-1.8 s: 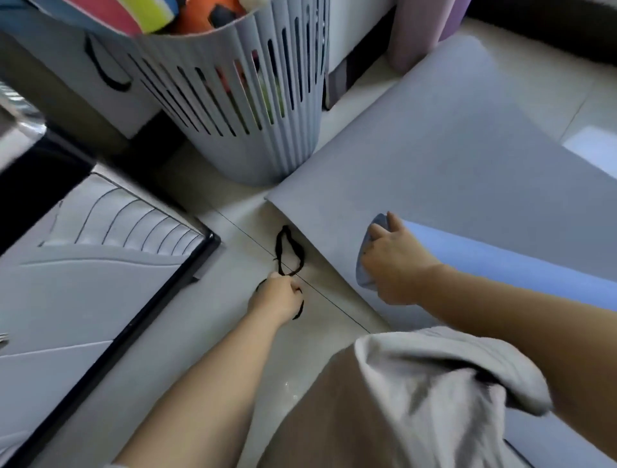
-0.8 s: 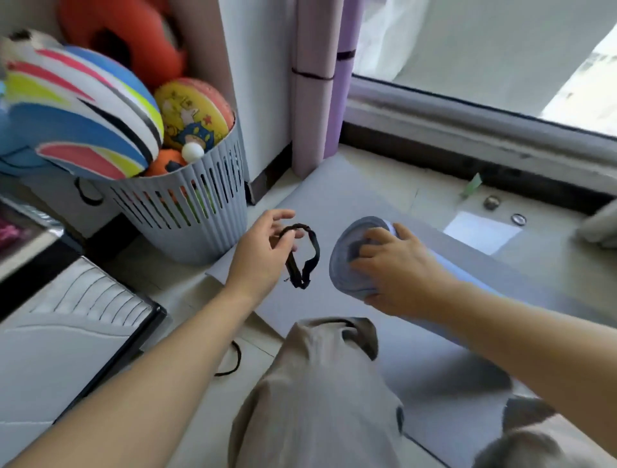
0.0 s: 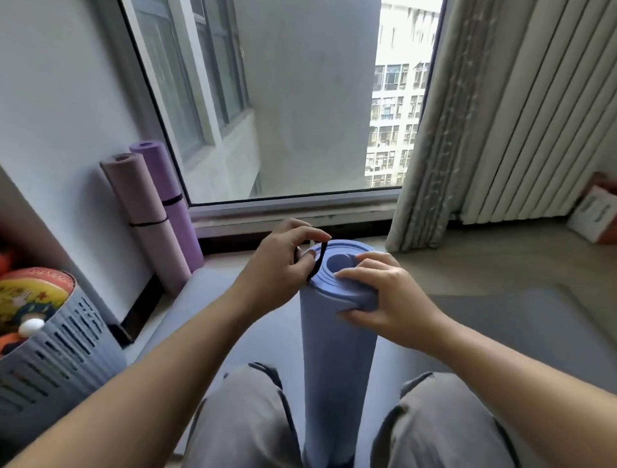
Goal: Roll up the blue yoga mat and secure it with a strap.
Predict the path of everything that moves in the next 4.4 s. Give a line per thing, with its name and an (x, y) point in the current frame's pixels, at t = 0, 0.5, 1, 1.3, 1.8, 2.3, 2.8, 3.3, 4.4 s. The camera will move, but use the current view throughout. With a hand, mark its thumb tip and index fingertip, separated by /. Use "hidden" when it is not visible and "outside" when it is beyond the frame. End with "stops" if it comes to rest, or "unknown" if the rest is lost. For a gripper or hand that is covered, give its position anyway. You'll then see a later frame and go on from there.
blue yoga mat: (337, 352) (327, 371) (321, 385) (328, 364) stops
black elastic strap: (317, 263) (285, 285) (291, 293) (281, 287) (285, 244) (306, 262) (308, 278) (307, 260) (304, 263)
left hand: (313, 248)/(333, 237) (292, 256)/(300, 234) (300, 260)/(306, 243) (282, 254)/(292, 234) (268, 223)/(274, 213) (268, 235)/(271, 251) (271, 254)/(270, 267) (269, 221)/(282, 235) (274, 234)/(280, 230)
right hand: (339, 313)/(334, 277) (322, 337)/(317, 295) (274, 350)/(299, 314) (280, 291)/(305, 285) (305, 197)/(307, 210) (320, 254)/(324, 249) (312, 253)/(318, 264) (309, 232)/(330, 270) (304, 232)/(329, 271)

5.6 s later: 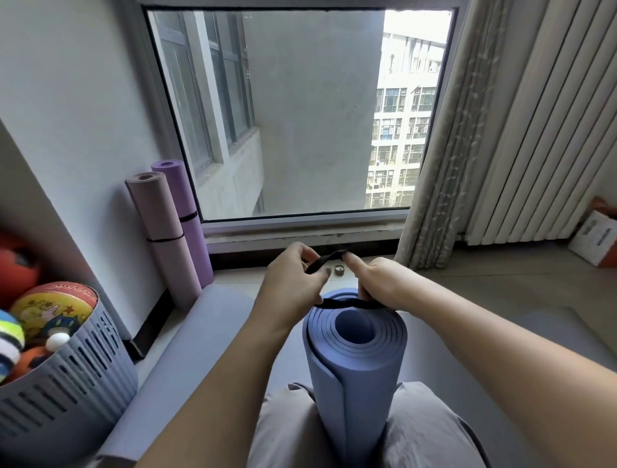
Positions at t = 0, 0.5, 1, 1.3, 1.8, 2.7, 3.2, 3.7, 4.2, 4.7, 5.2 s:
black elastic strap: (339, 290) (337, 284) (325, 274) (332, 284) (339, 290) (359, 375) (359, 426) (360, 423) (357, 417) (364, 426) (348, 443)
left hand: (328, 263)/(322, 257) (313, 246)/(318, 265) (281, 241)/(292, 247) (292, 256)/(299, 261) (302, 272)/(309, 269) (325, 429)/(332, 369) (328, 446)/(322, 360) (327, 423)/(308, 392) (325, 419)/(314, 391) (352, 461)/(339, 434) outside/(328, 466)
right hand: (341, 250)/(360, 297) (338, 255)/(363, 296) (341, 261)/(371, 286) (350, 263)/(370, 292) (356, 269)/(371, 284) (412, 343)/(389, 327) (428, 404)/(411, 394) (395, 365)/(403, 386) (375, 326)/(382, 332) (388, 381)/(392, 381) (375, 463)/(359, 440)

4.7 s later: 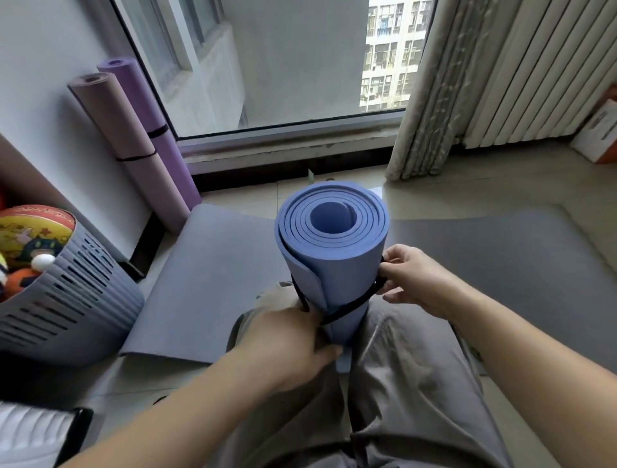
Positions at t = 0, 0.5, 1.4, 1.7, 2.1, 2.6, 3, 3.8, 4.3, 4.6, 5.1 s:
black elastic strap: (349, 308) (332, 323) (339, 332) (335, 314) (332, 294) (329, 293) (342, 327) (341, 325) (342, 331) (340, 329) (341, 341)
left hand: (337, 336)/(326, 317) (313, 360)/(315, 341) (321, 343)/(330, 335) (288, 331)/(300, 328) (256, 292)/(280, 274) (276, 250)/(301, 241) (270, 296)/(289, 288) (268, 259)/(292, 259) (290, 253)/(303, 249) (283, 261)/(292, 256) (285, 368)/(306, 350)
right hand: (373, 269)/(377, 268) (358, 335)/(344, 319) (371, 345)/(365, 340) (376, 307)/(365, 300) (406, 271)/(377, 273) (397, 274)/(374, 276) (409, 293)/(393, 298) (408, 249)/(384, 249) (366, 248)/(348, 245) (364, 251)/(344, 243) (396, 287)/(383, 276)

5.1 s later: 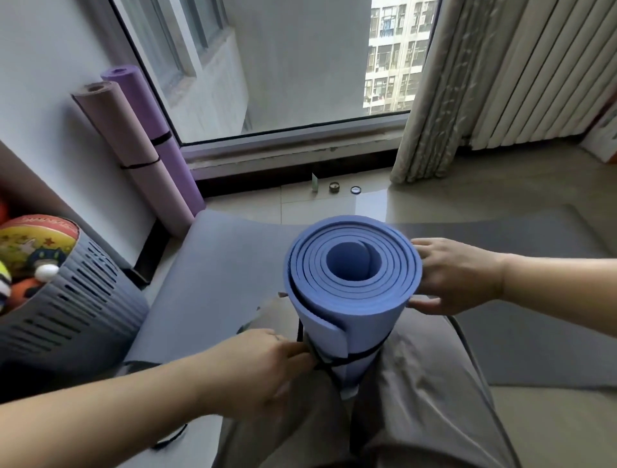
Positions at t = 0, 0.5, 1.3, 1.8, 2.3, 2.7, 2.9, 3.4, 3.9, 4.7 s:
blue yoga mat: (350, 323) (350, 323) (350, 323) (350, 323) (350, 323) (348, 325) (344, 327) (284, 243) (165, 223) (198, 214)
black elastic strap: (347, 360) (346, 348) (342, 368) (337, 365) (353, 369) (355, 350) (357, 352) (122, 185) stops
left hand: (289, 388)/(311, 367) (301, 358)/(312, 351) (299, 389)/(319, 367) (301, 362)/(317, 352) (314, 362)/(317, 353) (326, 360)/(333, 351) (329, 362)/(336, 353) (251, 249)/(251, 237) (152, 198)/(167, 204) (146, 223)/(148, 200)
right hand: (404, 300)/(390, 289) (408, 334)/(399, 335) (377, 352)/(371, 352) (372, 348)/(366, 349) (397, 348)/(383, 343) (326, 268)/(319, 202) (321, 263)/(313, 206) (281, 211)/(291, 151) (159, 238)/(146, 194) (210, 255)/(189, 244)

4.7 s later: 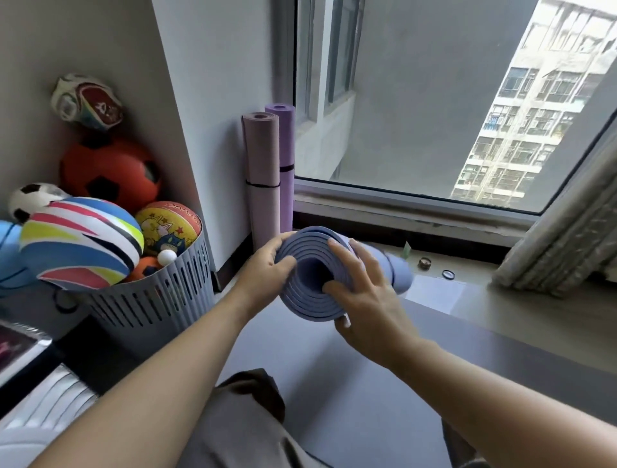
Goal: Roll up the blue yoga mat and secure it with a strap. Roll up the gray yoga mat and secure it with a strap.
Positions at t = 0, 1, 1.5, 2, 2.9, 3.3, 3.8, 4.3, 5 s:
blue yoga mat: (347, 265) (281, 267) (281, 232) (261, 206) (246, 192) (246, 191) (247, 196) stops
gray yoga mat: (386, 400) (331, 368) (324, 335) (289, 241) (289, 241) (289, 241) (289, 241) (340, 358) (414, 297)
left hand: (295, 256)/(304, 234) (255, 360)/(242, 343) (261, 316)/(245, 302) (250, 208)/(239, 188) (243, 187)/(234, 170) (241, 195)/(231, 178) (251, 210)/(246, 198) (278, 351)/(250, 334) (317, 250)/(337, 228)
right hand: (342, 311)/(330, 293) (275, 294)/(263, 296) (290, 254)/(281, 240) (265, 198)/(264, 175) (243, 141)/(251, 120) (244, 152)/(250, 120) (260, 188)/(264, 163) (309, 334)/(308, 330) (396, 251)/(376, 201)

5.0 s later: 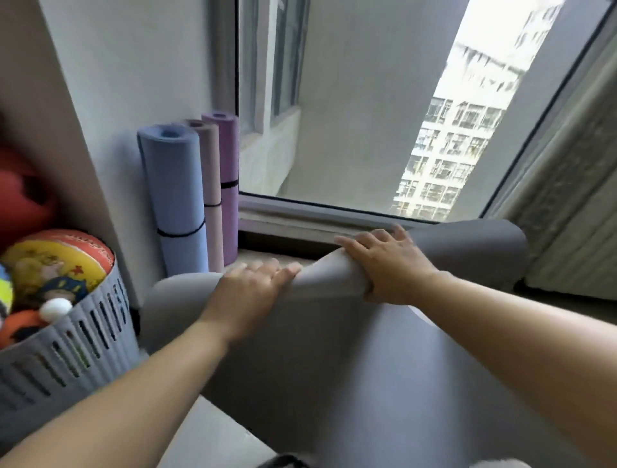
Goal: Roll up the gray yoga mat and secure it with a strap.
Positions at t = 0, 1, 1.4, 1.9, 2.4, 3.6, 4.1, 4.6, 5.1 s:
gray yoga mat: (386, 347) outside outside outside outside outside outside outside outside
left hand: (267, 293)/(291, 266) outside outside outside outside outside outside outside outside
right hand: (360, 290)/(335, 231) outside outside outside outside outside outside outside outside

